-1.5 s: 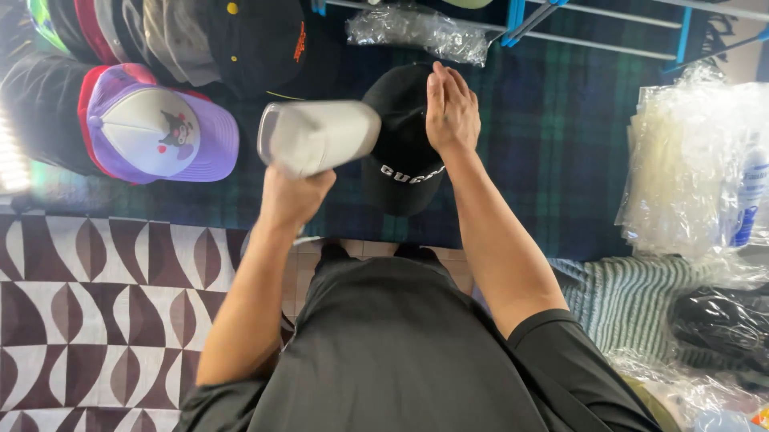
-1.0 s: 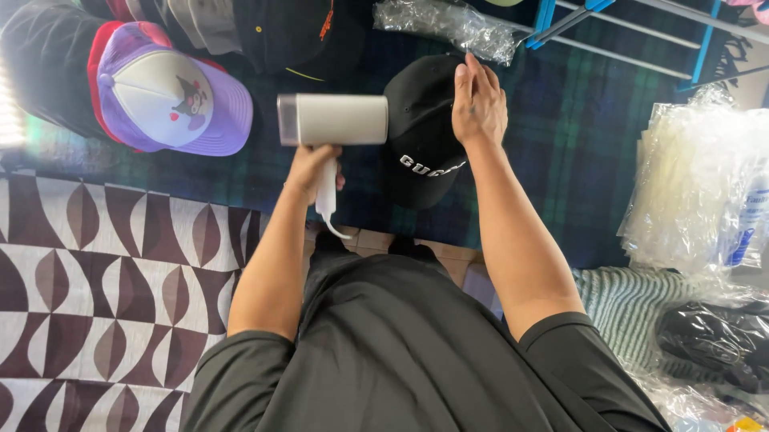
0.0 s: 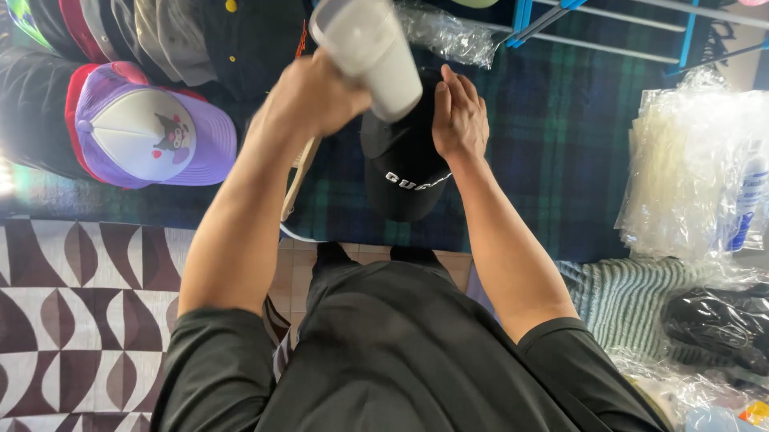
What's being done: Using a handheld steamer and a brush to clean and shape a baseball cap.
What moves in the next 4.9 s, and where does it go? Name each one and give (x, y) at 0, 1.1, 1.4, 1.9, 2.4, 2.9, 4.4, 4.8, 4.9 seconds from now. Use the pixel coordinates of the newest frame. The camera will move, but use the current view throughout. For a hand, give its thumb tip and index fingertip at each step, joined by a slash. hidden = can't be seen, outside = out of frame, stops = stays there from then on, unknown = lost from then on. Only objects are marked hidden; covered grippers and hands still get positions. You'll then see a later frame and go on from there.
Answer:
white handheld steamer: (370, 58) (361, 172) (369, 192) (407, 132) (360, 168) (369, 149) (404, 52) (352, 40) (320, 61)
left hand: (362, 97)/(343, 73) (376, 205)/(324, 198) (381, 225)/(333, 195) (393, 179)/(371, 162) (371, 208)/(321, 170) (377, 186)/(345, 161) (383, 100)/(357, 85) (345, 67)/(334, 68) (319, 90)/(318, 88)

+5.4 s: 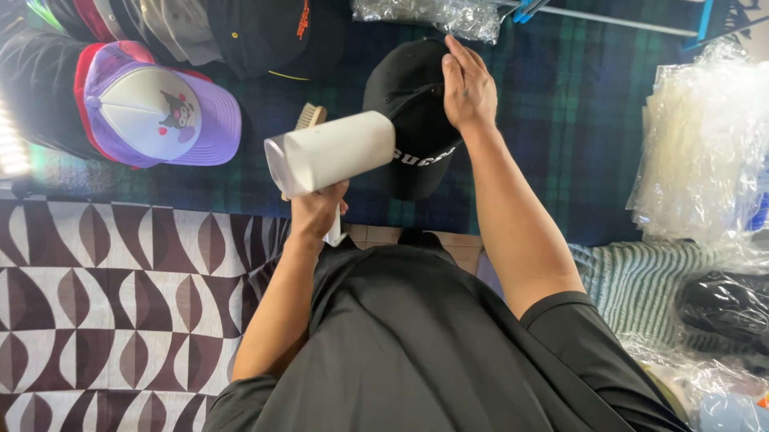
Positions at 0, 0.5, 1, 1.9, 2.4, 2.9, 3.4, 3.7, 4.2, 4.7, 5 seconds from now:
white handheld steamer: (330, 156) (361, 164) (473, 174) (467, 99) (437, 108) (450, 159) (478, 148) (444, 128) (486, 172) (513, 151) (494, 175)
left hand: (344, 181)/(332, 158) (369, 201)/(333, 166) (453, 228)/(446, 196) (423, 33)/(437, 40) (424, 27)/(436, 38) (422, 26)/(436, 37) (423, 28)/(437, 39) (424, 26)/(437, 37) (426, 33)/(435, 40) stops
right hand: (452, 56)/(447, 36) (478, 66)/(476, 52) (416, 217)/(431, 194) (454, 145)/(473, 129) (433, 161)/(457, 133) (450, 204)/(468, 185) (472, 189)/(486, 190) (437, 170)/(457, 151) (476, 198)/(468, 198) (489, 178)/(504, 154) (482, 191)/(473, 196)

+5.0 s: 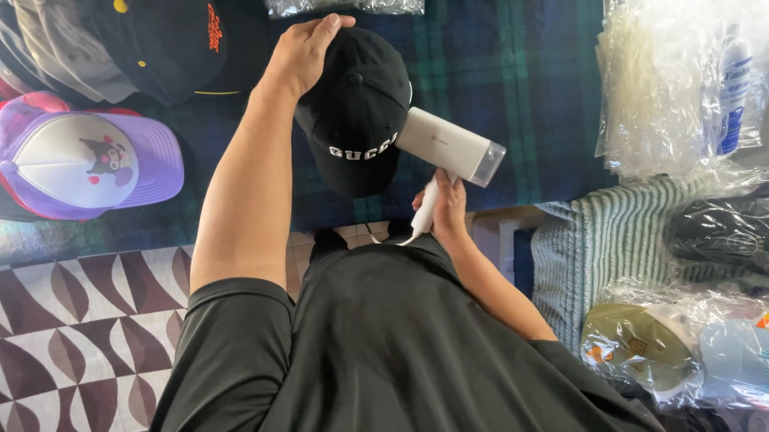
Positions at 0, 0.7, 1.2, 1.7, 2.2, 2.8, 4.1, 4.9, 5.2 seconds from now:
white handheld steamer: (449, 150) (444, 49) (461, 83) (427, 99) (446, 161) (433, 184) (414, 195) (401, 204) (319, 193)
black Gucci baseball cap: (354, 110) (354, 110) (354, 110) (354, 110) (354, 110) (354, 117) (350, 121) (348, 121) (343, 124)
left hand: (334, 17)/(352, 24) (337, 19)/(351, 22) (331, 17)/(349, 20) (300, 52)/(303, 33) (273, 84)/(264, 68) (329, 177)/(332, 172) (328, 177)/(333, 181) (330, 177)/(337, 182) (317, 177)/(328, 183)
right hand: (439, 170)/(433, 176) (441, 91)/(445, 72) (466, 101)/(456, 116) (415, 142)/(432, 138) (444, 201)/(467, 177) (442, 212)/(433, 207) (432, 221)/(426, 200) (405, 223)/(408, 204) (339, 227)/(358, 203)

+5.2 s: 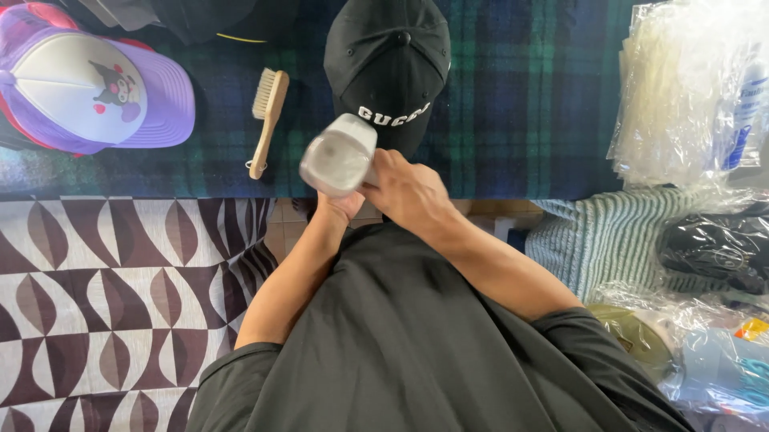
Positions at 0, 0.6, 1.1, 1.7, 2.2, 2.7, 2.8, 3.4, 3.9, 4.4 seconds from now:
white handheld steamer: (341, 155) (419, 174) (493, 148) outside (487, 121) (506, 10) (494, 23) (528, 101) (400, 115) (361, 112)
black Gucci baseball cap: (387, 78) (388, 76) (399, 51) stops
left hand: (334, 144)/(344, 151) (345, 144)/(348, 157) (329, 96)/(305, 76) outside outside outside outside outside (392, 186)/(341, 105) (369, 154)/(343, 135)
right hand: (358, 192)/(380, 170) (432, 215)/(446, 187) (477, 172)/(501, 161) (509, 12)/(510, 34) (490, 140)/(466, 153) (513, 25)/(499, 44) (503, 32)/(483, 59) (513, 133)/(505, 132) (406, 191)/(388, 173) (439, 67)/(437, 42)

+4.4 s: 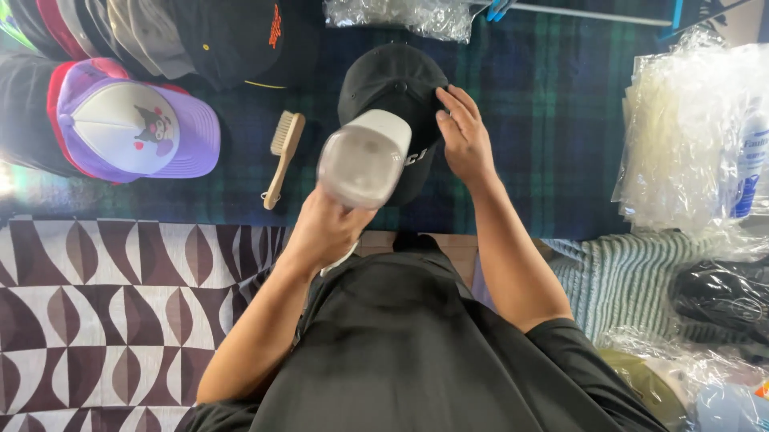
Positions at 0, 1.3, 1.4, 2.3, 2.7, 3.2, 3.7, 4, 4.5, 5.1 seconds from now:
white handheld steamer: (365, 157) (330, 182) (320, 182) (283, 77) (365, 10) outside (286, 120) (288, 74) (307, 181) (494, 124)
left hand: (371, 196)/(348, 177) (344, 213)/(316, 187) (336, 207)/(328, 193) (287, 112)/(286, 111) (347, 53)/(322, 19) (357, 7)/(339, 12) (291, 149)/(290, 144) (292, 112)/(291, 113) (331, 206)/(329, 202) (388, 137)/(373, 104)
right hand: (441, 116)/(440, 94) (407, 57)/(418, 40) (407, 60)/(417, 44) (417, 58)/(417, 45) (436, 73)/(427, 51) (437, 71)/(430, 56) (440, 67)/(430, 55) (440, 66)/(432, 54) (443, 83)/(442, 72) (466, 156)/(475, 128)

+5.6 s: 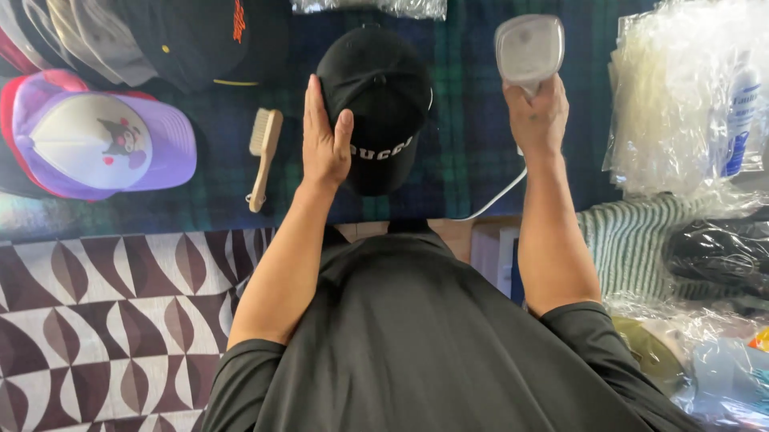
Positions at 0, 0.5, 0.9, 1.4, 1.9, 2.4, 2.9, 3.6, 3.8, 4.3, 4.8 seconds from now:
white handheld steamer: (529, 54) (502, 102) stops
black Gucci baseball cap: (376, 108) (376, 108) (376, 108) (379, 75) (381, 65) (348, 159) (231, 182) (277, 168) (323, 165) (359, 163) (358, 166)
wooden cleaning brush: (263, 157) (263, 157) (263, 157) (263, 157) (263, 157) (263, 157) (344, 166) (437, 177) (461, 180) (385, 174) (419, 179)
left hand: (346, 114)/(315, 80) (342, 113)/(311, 79) (310, 100)/(294, 93) (312, 59)/(335, 51) (314, 47)/(324, 35) (273, 173)/(268, 150) (195, 251)/(176, 231) (210, 225)/(213, 215) (268, 207)/(268, 197) (318, 200)/(311, 189) (314, 202)/(309, 188)
right hand: (513, 85)/(527, 70) (490, 129)/(512, 120) (450, 118)/(468, 105) (443, 37)/(400, 39) (446, 33)/(413, 33) (409, 130)/(399, 111) (290, 195)/(277, 193) (372, 195)/(375, 180) (467, 220)/(472, 184) (402, 212)/(394, 178) (424, 210)/(425, 174)

